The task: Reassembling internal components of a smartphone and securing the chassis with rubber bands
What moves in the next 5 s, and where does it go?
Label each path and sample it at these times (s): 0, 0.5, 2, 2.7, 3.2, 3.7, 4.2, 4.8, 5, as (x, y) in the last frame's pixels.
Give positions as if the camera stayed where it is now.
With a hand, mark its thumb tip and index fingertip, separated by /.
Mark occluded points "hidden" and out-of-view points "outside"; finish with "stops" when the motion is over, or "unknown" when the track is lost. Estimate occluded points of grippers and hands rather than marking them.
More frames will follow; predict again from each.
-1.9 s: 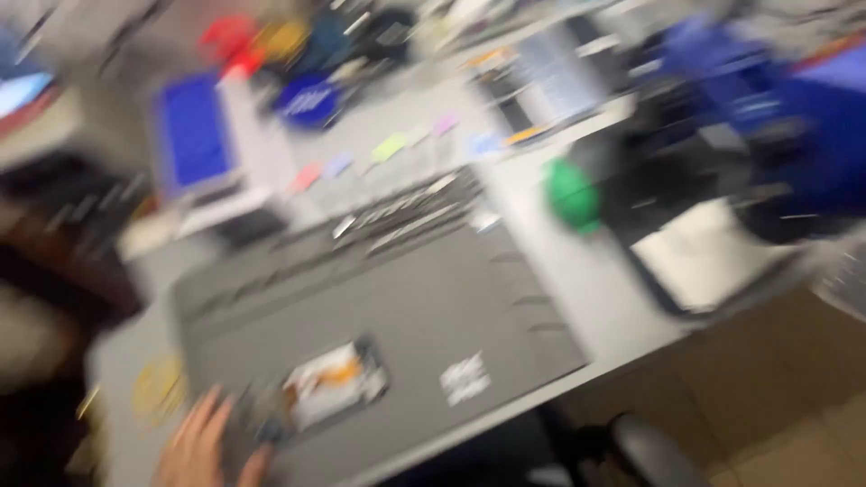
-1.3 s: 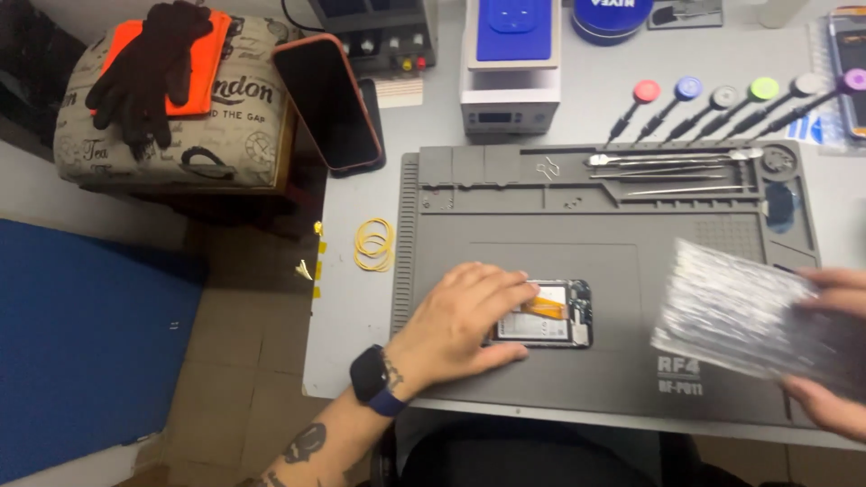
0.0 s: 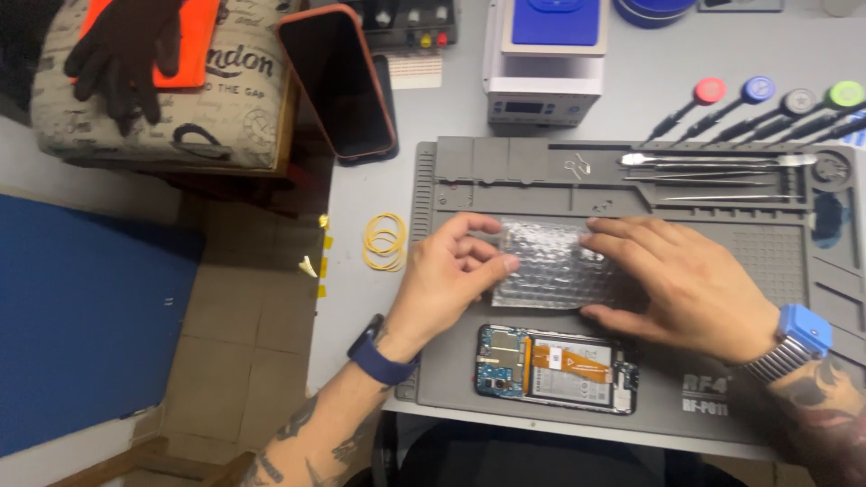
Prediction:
bubble wrap sleeve: (566, 265) (574, 272) (542, 264) (553, 302) (550, 301) (563, 302) stops
black phone back cover: hidden hidden (662, 264) (560, 264) (559, 262) (568, 259) stops
black motherboard cover plate: hidden hidden (653, 269) (545, 268) (548, 264) (529, 268) (533, 301) (435, 408) (442, 431)
small black speaker module: hidden hidden (750, 271) (632, 259) stops
left hand: (513, 264)/(502, 235) (554, 316)/(568, 238) (517, 316)/(526, 225) (494, 306)/(495, 221) (494, 302)/(496, 217) (512, 281)/(515, 257) (542, 340)/(536, 299) (451, 450)/(458, 363) (454, 475)/(470, 389)
right hand: (588, 317)/(589, 238) (661, 274)/(657, 267) (760, 270)/(756, 285) (645, 250)/(650, 255) (572, 276)/(589, 258) (553, 336)/(563, 303) (558, 299)/(555, 302) (528, 403)/(524, 351) (500, 419)/(494, 362)

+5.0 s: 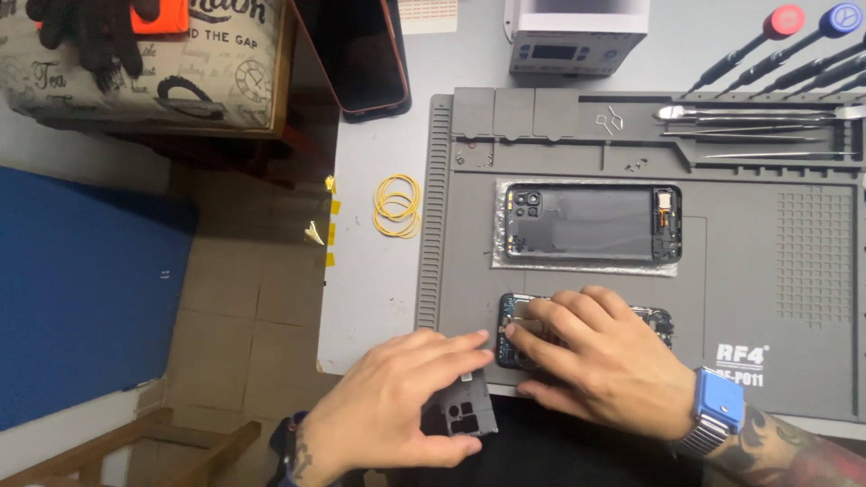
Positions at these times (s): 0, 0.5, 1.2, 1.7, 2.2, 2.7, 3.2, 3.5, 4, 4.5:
black motherboard cover plate: (460, 402) (468, 393) (491, 360) (508, 338) (528, 332) (527, 332) (529, 333) stops
left hand: (471, 445)/(487, 358) (480, 432)/(496, 349) (468, 407)/(500, 340) (504, 377)/(514, 329) (528, 367)/(535, 337) (530, 369)/(536, 337) (526, 363)/(537, 338) (516, 344)/(543, 336) (521, 348)/(541, 337) (527, 359)/(531, 344)
right hand: (518, 388)/(512, 329) (518, 378)/(510, 327) (531, 368)/(515, 333) (591, 347)/(599, 297) (602, 356)/(610, 312) (599, 355)/(603, 314) (596, 355)/(599, 312) (586, 359)/(597, 310) (547, 361)/(552, 303) (575, 331)/(590, 290)

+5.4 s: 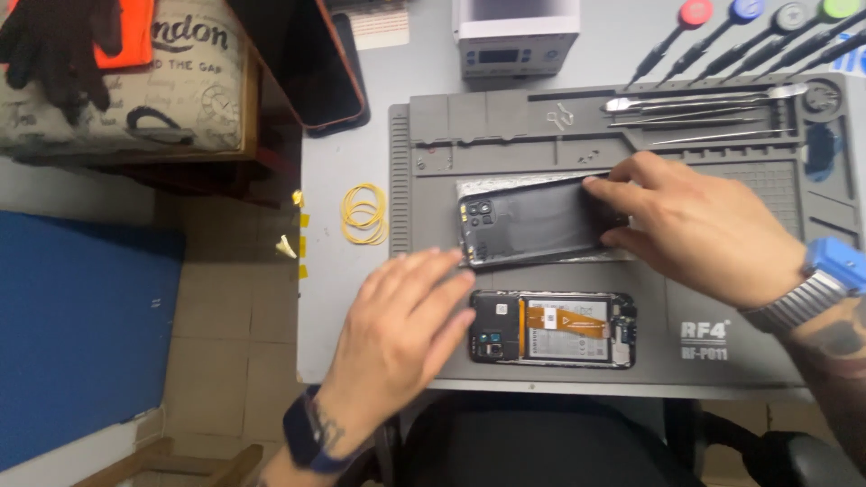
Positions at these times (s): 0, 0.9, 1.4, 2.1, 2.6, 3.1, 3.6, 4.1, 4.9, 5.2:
small black speaker module: hidden (564, 210) (572, 290) (550, 305) (516, 321) (523, 339) (564, 349) (692, 302) (669, 318) (668, 320)
left hand: (473, 313)/(472, 277) (509, 260)/(499, 188) (546, 296)/(567, 273) (528, 310)/(545, 291) (253, 347)/(259, 337) (504, 345)/(497, 337) (545, 360)/(541, 331) (611, 355)/(601, 317) (611, 360)/(620, 306) (609, 359)/(624, 300)
right hand: (608, 241)/(591, 178) (571, 233)/(576, 237) (612, 307)/(607, 287) (591, 323)/(576, 300) (553, 333)/(544, 310) (576, 356)/(549, 332) (600, 393)/(591, 326) (694, 322)/(713, 267) (653, 352)/(639, 311) (658, 359)/(639, 314)

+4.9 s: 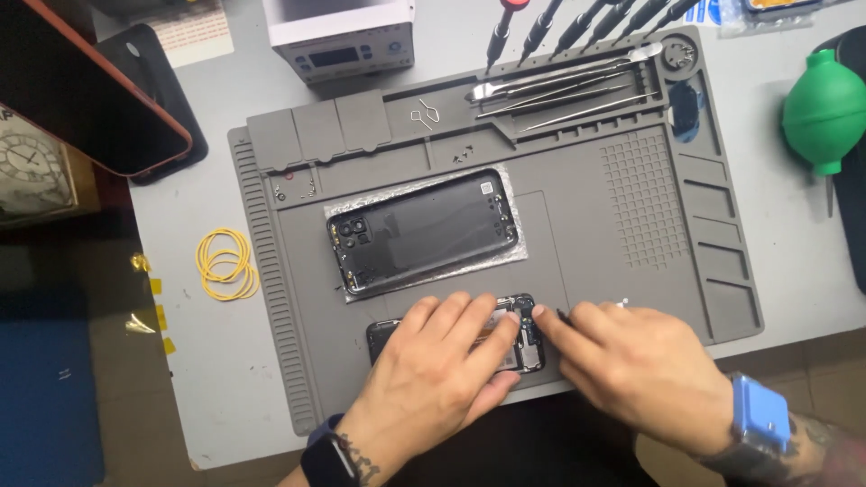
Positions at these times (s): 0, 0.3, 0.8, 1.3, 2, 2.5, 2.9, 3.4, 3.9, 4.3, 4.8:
small black speaker module: (564, 318) (564, 318) (564, 324) (565, 335) (554, 335) (523, 343) (518, 338) (517, 339) (519, 335) (499, 337) (499, 337)
left hand: (515, 374)/(511, 321) (514, 373)/(515, 313) (514, 373)/(525, 304) (518, 373)/(528, 302) (513, 374)/(515, 321) (513, 378)/(520, 301) (512, 378)/(516, 303) (512, 376)/(508, 301) (506, 367)/(515, 344) (527, 359)/(502, 360) (501, 357)/(498, 368)
right hand: (558, 352)/(539, 313) (563, 358)/(539, 316) (569, 362)/(532, 322) (569, 378)/(537, 336) (572, 356)/(564, 309) (545, 358)/(543, 316) (531, 343)/(525, 299) (528, 342)/(527, 302) (530, 350)/(522, 299) (550, 314)/(539, 259) (481, 45)/(521, 39)

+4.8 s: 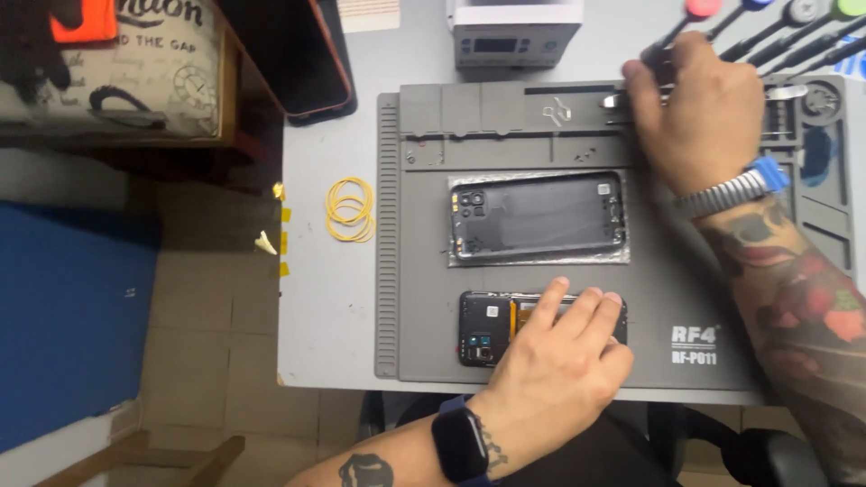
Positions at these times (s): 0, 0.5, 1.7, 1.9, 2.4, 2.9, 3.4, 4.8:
red-capped screwdriver: (664, 43) (588, 171) (745, 281) (742, 300) (740, 329) (701, 345) (681, 340) (690, 343)
left hand: (606, 351)/(599, 362) (608, 354)/(600, 357) (624, 343)/(613, 313) (652, 342)/(636, 335) (644, 336)/(635, 341) (631, 357)/(631, 305) (626, 356)/(629, 299) (625, 361)/(635, 308)
right hand: (632, 64)/(673, 66) (543, 199)/(553, 175) (693, 296)/(801, 236) (700, 306)/(818, 255) (692, 334)/(707, 319) (653, 360)/(749, 338) (657, 353)/(714, 343) (650, 346)/(731, 338)

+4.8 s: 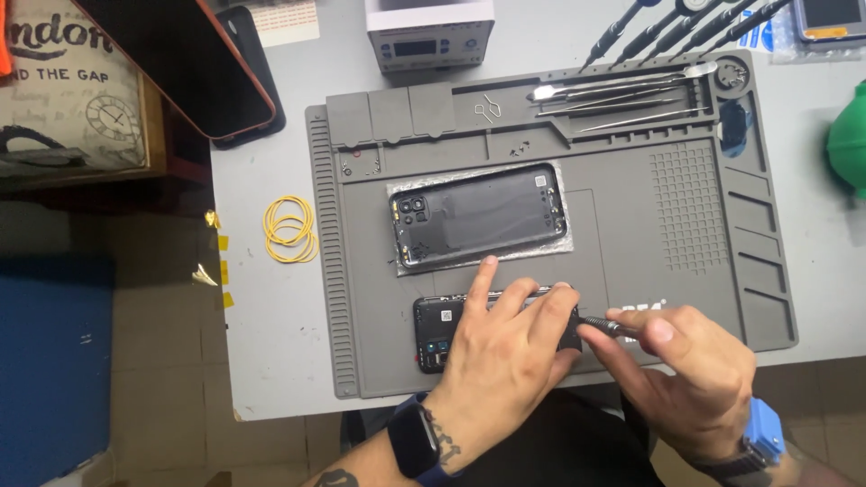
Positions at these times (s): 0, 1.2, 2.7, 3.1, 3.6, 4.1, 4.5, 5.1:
opened smartphone chassis: (497, 329) (459, 342) (459, 342) (470, 333) stops
red-capped screwdriver: (620, 329) (468, 225) (468, 332) (481, 343) (456, 365) (436, 369) (434, 368) (442, 367)
left hand: (571, 351)/(569, 300) (411, 319)/(401, 315) (436, 337)/(413, 320) (430, 366)/(422, 323) stops
right hand: (591, 334)/(652, 320) (458, 248)/(496, 189) (462, 351)/(489, 315) (481, 363)/(503, 330) (456, 372)/(465, 363) (462, 430)/(447, 364) (451, 406)/(439, 363) (452, 388)/(440, 354)

